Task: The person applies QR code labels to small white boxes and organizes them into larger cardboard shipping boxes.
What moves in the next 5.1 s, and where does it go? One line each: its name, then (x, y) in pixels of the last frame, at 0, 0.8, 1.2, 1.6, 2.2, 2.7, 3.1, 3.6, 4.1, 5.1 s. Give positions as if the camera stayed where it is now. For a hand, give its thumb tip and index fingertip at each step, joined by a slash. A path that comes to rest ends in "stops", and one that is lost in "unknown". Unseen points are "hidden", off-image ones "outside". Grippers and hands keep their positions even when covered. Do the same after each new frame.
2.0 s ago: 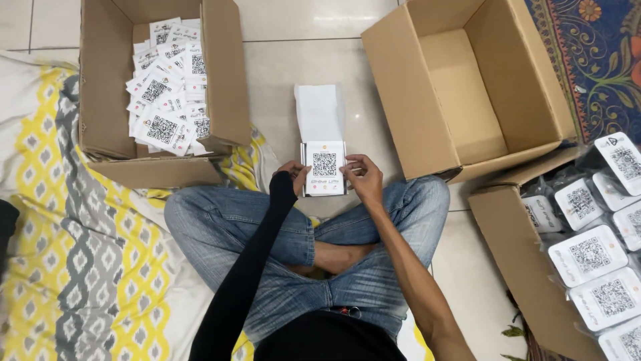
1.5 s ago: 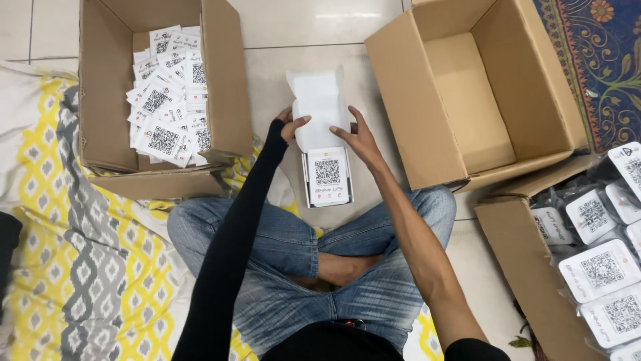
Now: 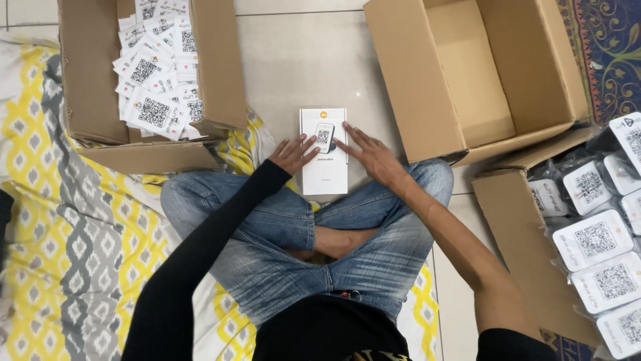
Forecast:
small white product box: (324, 148) (323, 151) (324, 135) outside hidden hidden hidden hidden hidden hidden
empty cardboard carton: (476, 72) (476, 72) (476, 72) (474, 52) outside outside hidden hidden hidden hidden
left hand: (299, 164)/(317, 147) (309, 183)/(298, 164) (318, 180)/(313, 172) (408, 137)/(406, 140) (332, 117)/(326, 73) (111, 169)/(84, 151) (151, 237)/(133, 227) (163, 258)/(173, 269) (188, 220)/(191, 232) (311, 172)/(304, 176)
right hand: (369, 156)/(336, 138) (340, 186)/(347, 156) (341, 167)/(338, 159) (477, 138)/(512, 129) (345, 84)/(343, 67) (170, 171)/(152, 156) (137, 242)/(119, 236) (151, 246)/(150, 242) (163, 251)/(146, 249) (316, 185)/(313, 178)

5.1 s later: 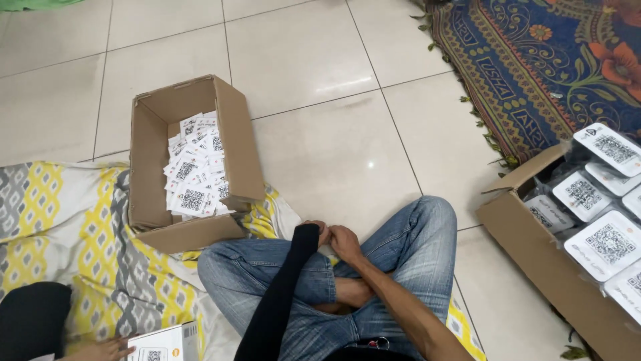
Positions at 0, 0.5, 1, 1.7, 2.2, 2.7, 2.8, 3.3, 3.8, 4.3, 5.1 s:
small white product box: (163, 345) (163, 345) (191, 355) (198, 225) (335, 199) (325, 191) (328, 191) (329, 192) (332, 185) (336, 187) (342, 195)
left hand: (325, 220)/(319, 224) (223, 222)/(219, 227) outside (196, 272)/(172, 246) (320, 173)/(323, 177) (318, 211)/(314, 212) (320, 213)/(316, 212) (330, 215)/(306, 203) (328, 222)/(339, 198) (336, 209)/(336, 201) (336, 186)/(332, 176)
right hand: (332, 234)/(329, 228) (234, 224)/(238, 226) (191, 344)/(191, 310) (210, 210)/(193, 189) (351, 199)/(361, 191) (355, 199)/(352, 194) (355, 199)/(351, 197) (352, 201)/(355, 199) (360, 237)/(361, 234) (344, 236)/(335, 211) (348, 240)/(336, 214)

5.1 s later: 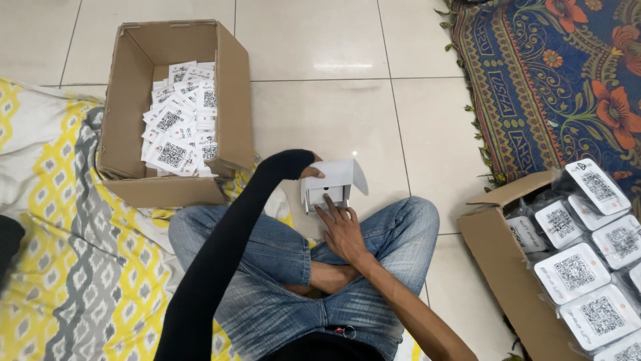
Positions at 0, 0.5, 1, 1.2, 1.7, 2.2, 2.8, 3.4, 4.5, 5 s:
white QR code device: (572, 272) (572, 272) (572, 272) (572, 272) (572, 272) (572, 272) (572, 272) (544, 252) (325, 296) (319, 277)
left hand: (322, 177)/(318, 165) (313, 129)/(314, 107) (316, 202)/(316, 178) (311, 209)/(312, 181) (317, 204)/(316, 164) (318, 204)/(317, 167) (366, 195)/(365, 158) (505, 260)/(503, 243) (316, 278)/(315, 259) (315, 285)/(298, 258)
right hand: (326, 234)/(317, 206) (327, 225)/(325, 195) (332, 210)/(332, 189) (342, 204)/(333, 177) (338, 201)/(325, 163) (335, 199)/(326, 166) (403, 216)/(419, 189) (544, 261)/(582, 254) (334, 286)/(325, 269) (333, 321)/(335, 260)

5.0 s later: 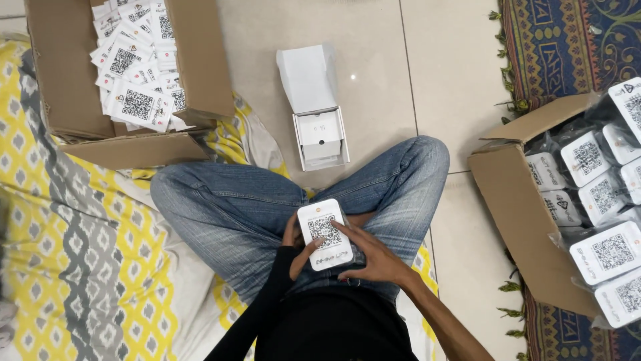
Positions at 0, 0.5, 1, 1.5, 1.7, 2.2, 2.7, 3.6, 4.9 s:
white QR code device: (324, 234) (327, 141) (322, 122) (317, 126) (316, 126) (316, 125) (320, 131) (301, 137) (301, 137)
QR code label card: (137, 104) (137, 104) (137, 104) (137, 104) (137, 104) (137, 104) (137, 104) (152, 107) (259, 89)
left hand: (320, 241)/(301, 212) (322, 177)/(303, 125) (315, 164)/(306, 117) (314, 164)/(306, 121) (310, 163)/(306, 122) (312, 154)/(307, 117) (316, 157)/(309, 112) (171, 135)/(123, 96) (239, 115)/(233, 111)
right hand: (341, 278)/(342, 217) (340, 179)/(340, 129) (344, 156)/(334, 123) (343, 146)/(335, 127) (342, 146)/(342, 134) (335, 148)/(328, 128) (339, 155)/(329, 121) (173, 121)/(155, 86) (270, 88)/(270, 83)

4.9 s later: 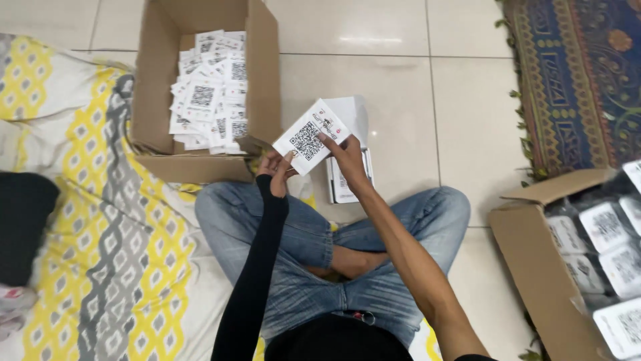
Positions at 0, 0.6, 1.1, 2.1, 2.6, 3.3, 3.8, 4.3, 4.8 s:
small white product box: (348, 170) (348, 170) (348, 170) (361, 174) (360, 182) (357, 168) (356, 171) (355, 164) (355, 47)
QR code label card: (311, 137) (354, 173) (349, 177) hidden hidden hidden hidden hidden hidden
left hand: (288, 157)/(282, 153) (353, 154)/(350, 141) (333, 165)/(308, 146) (347, 176)/(335, 145) (346, 187)/(343, 156) (321, 192)/(340, 168) (336, 204)/(331, 182) (341, 195)/(344, 167) (351, 147)/(352, 103)
right hand: (321, 138)/(319, 133) (368, 169)/(372, 170) (358, 164)/(377, 134) (364, 191)/(371, 144) (363, 197)/(368, 153) (386, 177)/(378, 160) (369, 202)/(380, 177) (369, 193)/(370, 168) (359, 150)/(371, 111)

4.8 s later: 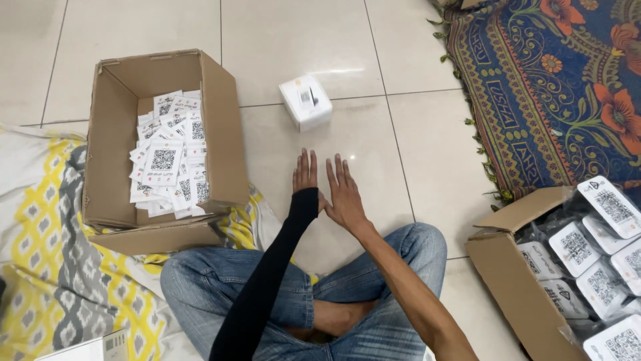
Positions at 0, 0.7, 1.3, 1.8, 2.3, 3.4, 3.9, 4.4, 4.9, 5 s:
small white product box: (85, 351) (85, 351) (100, 343) (77, 331) (277, 213) (329, 214) (335, 210) stops
left hand: (317, 195)/(311, 152) (181, 285)/(144, 268) outside outside (248, 242)/(253, 231) (323, 237)/(325, 238) (326, 272)/(333, 247) (336, 223)/(343, 216) (327, 148)/(344, 125) (341, 188)/(348, 177)
right hand: (324, 198)/(329, 161) (192, 276)/(170, 250) outside/(132, 327) outside/(66, 337) (286, 246)/(317, 197) (348, 226)/(355, 209) (360, 243)/(362, 234) (343, 269)/(339, 243) (343, 248)/(336, 227) (341, 251)/(336, 238)

